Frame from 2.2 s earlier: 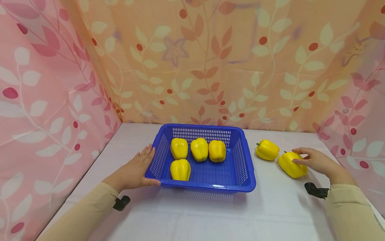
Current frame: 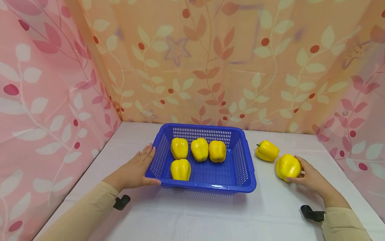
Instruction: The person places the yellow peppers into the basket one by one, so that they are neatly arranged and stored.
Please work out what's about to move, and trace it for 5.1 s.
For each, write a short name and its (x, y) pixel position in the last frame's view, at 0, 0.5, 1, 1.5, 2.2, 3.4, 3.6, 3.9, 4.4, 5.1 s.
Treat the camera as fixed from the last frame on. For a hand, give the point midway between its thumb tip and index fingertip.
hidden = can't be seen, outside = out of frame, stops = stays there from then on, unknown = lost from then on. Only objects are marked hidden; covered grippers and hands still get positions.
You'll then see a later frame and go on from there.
yellow bell pepper: (288, 167) (287, 167) (284, 158) (269, 146) (248, 139) (226, 139) (221, 140) (216, 145) (207, 153) (203, 163)
right hand: (291, 168) (290, 166) (286, 157) (271, 145) (250, 138) (225, 139) (222, 140) (215, 145) (206, 152) (203, 163)

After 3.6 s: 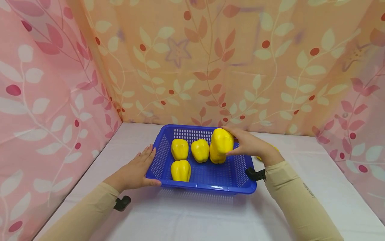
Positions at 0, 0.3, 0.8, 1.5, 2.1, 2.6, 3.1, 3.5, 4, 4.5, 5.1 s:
yellow bell pepper: (222, 141) (216, 146) (207, 154) (203, 164) (204, 170) (205, 172) (201, 171) stops
right hand: (222, 141) (215, 146) (207, 153) (203, 164) (203, 171) (205, 172) (204, 170) (204, 169) (205, 165) (208, 160) (217, 151)

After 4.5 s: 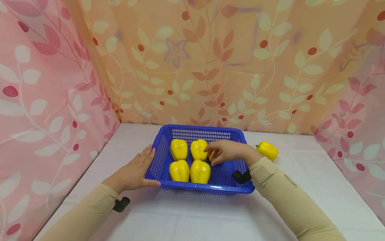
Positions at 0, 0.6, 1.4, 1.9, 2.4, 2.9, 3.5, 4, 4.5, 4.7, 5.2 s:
right hand: (207, 160) (216, 151) (242, 138) (258, 139) (265, 142) (265, 145) (268, 151) (269, 153) stops

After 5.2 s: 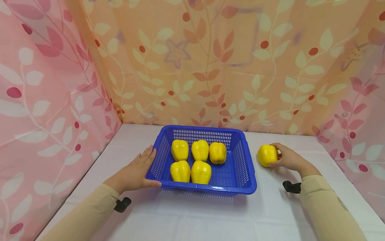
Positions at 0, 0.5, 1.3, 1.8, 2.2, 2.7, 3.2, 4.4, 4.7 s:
yellow bell pepper: (268, 155) (269, 148) (259, 137) (245, 139) (233, 144) (224, 151) (221, 156) (219, 164) (218, 167)
right hand: (270, 155) (271, 149) (261, 138) (247, 140) (235, 146) (225, 152) (223, 158) (221, 165) (220, 168)

